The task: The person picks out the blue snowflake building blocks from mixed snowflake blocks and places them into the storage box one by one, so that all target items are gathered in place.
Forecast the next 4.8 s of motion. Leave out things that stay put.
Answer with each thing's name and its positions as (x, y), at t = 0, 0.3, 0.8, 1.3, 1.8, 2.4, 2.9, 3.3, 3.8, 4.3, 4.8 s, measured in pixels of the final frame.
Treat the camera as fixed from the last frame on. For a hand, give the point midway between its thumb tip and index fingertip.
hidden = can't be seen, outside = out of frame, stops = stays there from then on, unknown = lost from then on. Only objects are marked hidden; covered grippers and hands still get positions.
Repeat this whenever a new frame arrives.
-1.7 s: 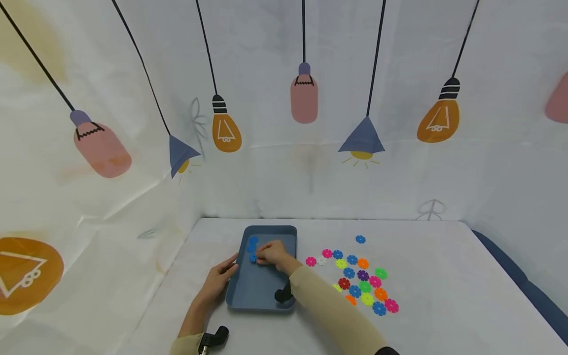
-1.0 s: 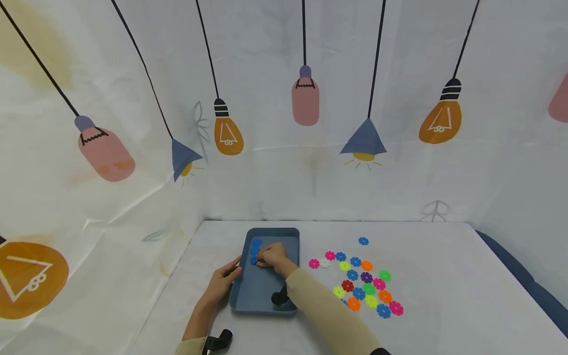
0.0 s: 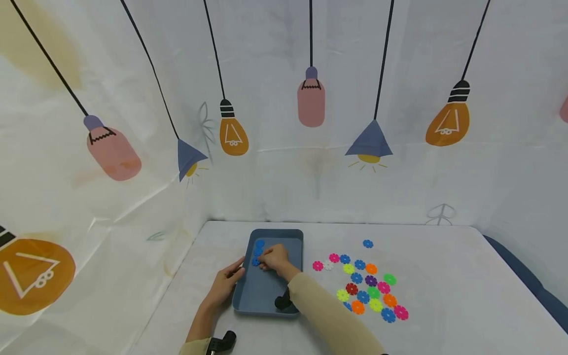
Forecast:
right hand: (258, 262) (258, 264) (258, 265) (257, 254) (280, 248) (311, 263) (332, 283) (346, 299) (351, 308) stops

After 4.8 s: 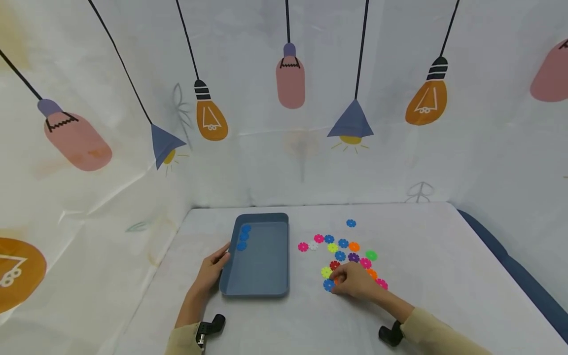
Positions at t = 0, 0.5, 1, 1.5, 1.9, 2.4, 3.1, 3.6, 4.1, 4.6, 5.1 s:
blue snowflake block: (328, 285) (325, 286) (310, 282) (297, 275) (289, 272) (272, 269) (256, 265) (249, 261) (247, 260) (244, 257) (243, 255)
right hand: (332, 290) (328, 290) (313, 284) (300, 276) (291, 272) (274, 268) (257, 264) (250, 260) (247, 258) (245, 255) (244, 252)

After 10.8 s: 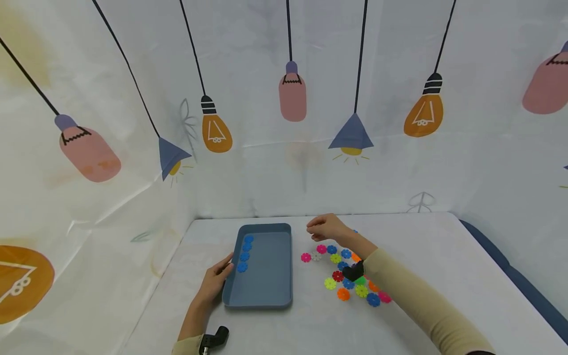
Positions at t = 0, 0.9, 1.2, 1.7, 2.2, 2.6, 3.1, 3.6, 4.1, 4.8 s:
blue snowflake block: (353, 233) (353, 233) (353, 234) (353, 234) (352, 234) (341, 234) (315, 241) (298, 249) (284, 253) (268, 257)
right hand: (309, 231) (351, 226) (356, 230) (357, 236) (356, 237) (345, 234) (319, 240) (300, 248) (285, 251) (269, 255)

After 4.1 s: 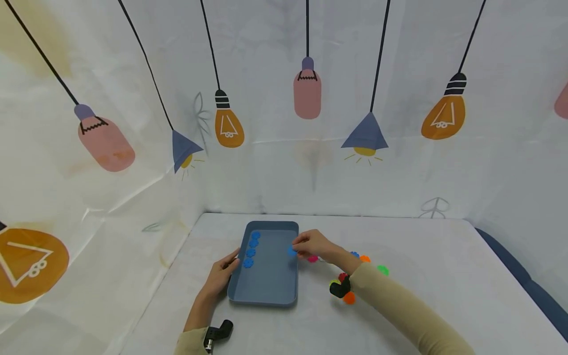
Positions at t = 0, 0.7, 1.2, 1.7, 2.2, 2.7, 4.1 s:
blue snowflake block: (292, 251) (276, 255) (269, 255) (260, 258) (255, 262) (250, 268) (245, 274)
right hand: (293, 250) (277, 253) (269, 253) (260, 258) (255, 261) (249, 266) (247, 273)

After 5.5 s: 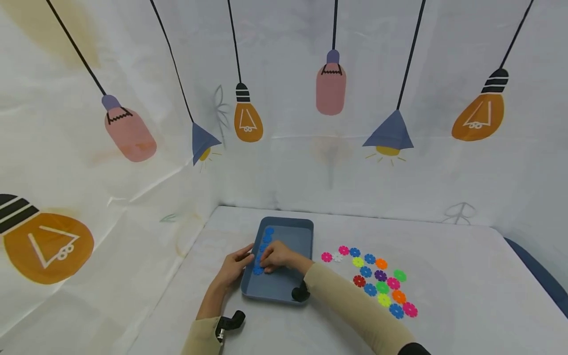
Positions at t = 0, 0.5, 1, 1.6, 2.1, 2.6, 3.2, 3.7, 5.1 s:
right hand: (260, 268) (264, 263) (298, 264) (352, 260) (383, 280) (403, 304) (405, 314) (403, 314) (391, 306)

